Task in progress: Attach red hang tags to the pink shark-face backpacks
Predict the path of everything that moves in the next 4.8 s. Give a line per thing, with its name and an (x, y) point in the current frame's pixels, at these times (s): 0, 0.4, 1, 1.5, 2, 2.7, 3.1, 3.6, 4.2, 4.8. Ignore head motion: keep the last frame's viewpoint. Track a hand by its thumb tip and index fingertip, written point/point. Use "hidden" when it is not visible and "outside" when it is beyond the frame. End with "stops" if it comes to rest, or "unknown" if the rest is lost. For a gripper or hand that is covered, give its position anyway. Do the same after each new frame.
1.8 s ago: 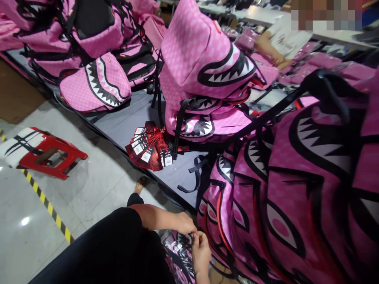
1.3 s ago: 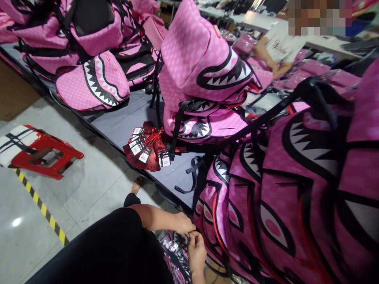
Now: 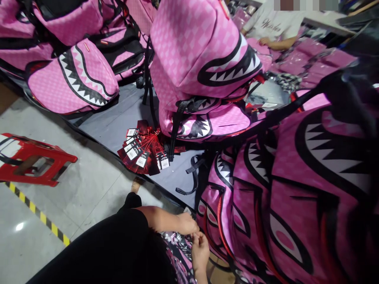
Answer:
red hang tag: hidden hidden hidden hidden (182, 218) (207, 235) (209, 242) (210, 251) (208, 251) (212, 263)
right hand: (196, 233)/(194, 235) (194, 236)/(196, 231) (153, 143)/(150, 140) (156, 142)/(154, 134) (201, 215)/(195, 214) (224, 252)/(224, 249) (229, 260)/(225, 250) (228, 260)/(225, 252) (230, 266)/(229, 272) (231, 264)/(227, 263)

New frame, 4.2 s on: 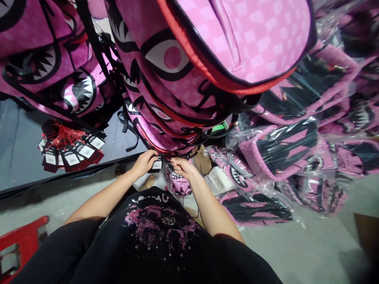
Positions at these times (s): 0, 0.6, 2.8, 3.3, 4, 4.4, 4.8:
red hang tag: (156, 165) (163, 168) hidden hidden (167, 166) stops
left hand: (156, 157)/(158, 156) (166, 164)/(169, 164) unknown

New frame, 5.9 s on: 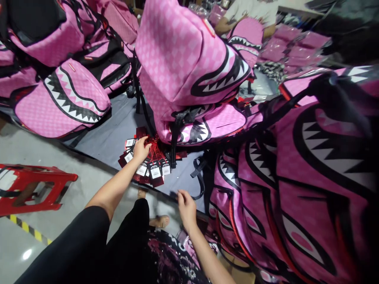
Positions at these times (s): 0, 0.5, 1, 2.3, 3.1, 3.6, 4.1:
red hang tag: hidden hidden (185, 177) (263, 269) outside (249, 282) (239, 283)
left hand: (149, 145)/(148, 138) (157, 139)/(156, 138) (160, 145)/(154, 136) unknown
right hand: (180, 194)/(175, 192) (159, 148)/(158, 148) (202, 182)/(197, 183) outside/(276, 271) outside/(281, 276) outside/(282, 278) outside/(276, 281)

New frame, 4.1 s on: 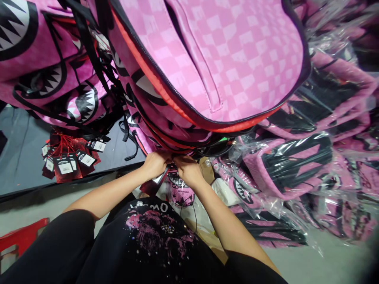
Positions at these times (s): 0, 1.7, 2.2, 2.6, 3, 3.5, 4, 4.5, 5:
red hang tag: (153, 184) (168, 179) (171, 178) (172, 176) (168, 180) (169, 180) (167, 175) stops
left hand: (168, 161)/(170, 160) (169, 167)/(173, 163) (169, 167)/(168, 168) (168, 166)/(168, 166) (168, 164)/(171, 163) (165, 162)/(167, 164) (77, 146)/(77, 143) (62, 133)/(53, 128) (53, 128)/(53, 126)
right hand: (178, 163)/(172, 165) (178, 163)/(179, 159) unknown

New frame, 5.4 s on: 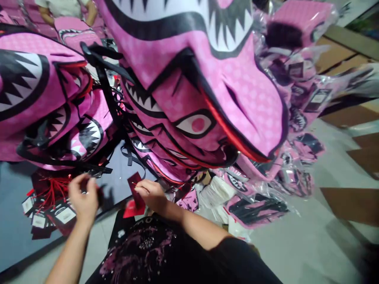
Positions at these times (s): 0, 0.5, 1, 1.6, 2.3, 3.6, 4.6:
red hang tag: (136, 193) (199, 193) (210, 183) (208, 195) (217, 195) (215, 191) (215, 202)
left hand: (93, 180)/(86, 174) (187, 180)/(185, 182) (198, 173)/(202, 171) (214, 193)/(211, 176) (205, 188)/(213, 181) (202, 183)/(200, 183) (210, 185)/(205, 184)
right hand: (137, 187)/(136, 193) (206, 179)/(201, 169) (217, 177)/(208, 173) (249, 175)/(247, 174) (223, 179)/(217, 179) (214, 185)/(211, 187) (218, 186)/(216, 183)

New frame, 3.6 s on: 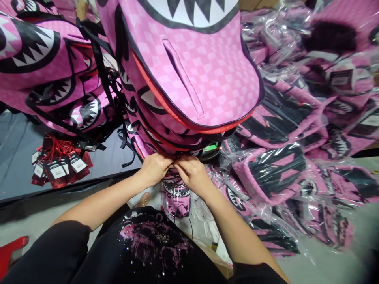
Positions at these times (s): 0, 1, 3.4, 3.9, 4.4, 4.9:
red hang tag: (174, 169) (176, 173) hidden hidden hidden (161, 169)
left hand: (169, 164)/(169, 165) (173, 166)/(171, 165) (153, 162)/(154, 157) (54, 143)/(46, 139) (57, 136)/(59, 136) (59, 138)/(62, 136)

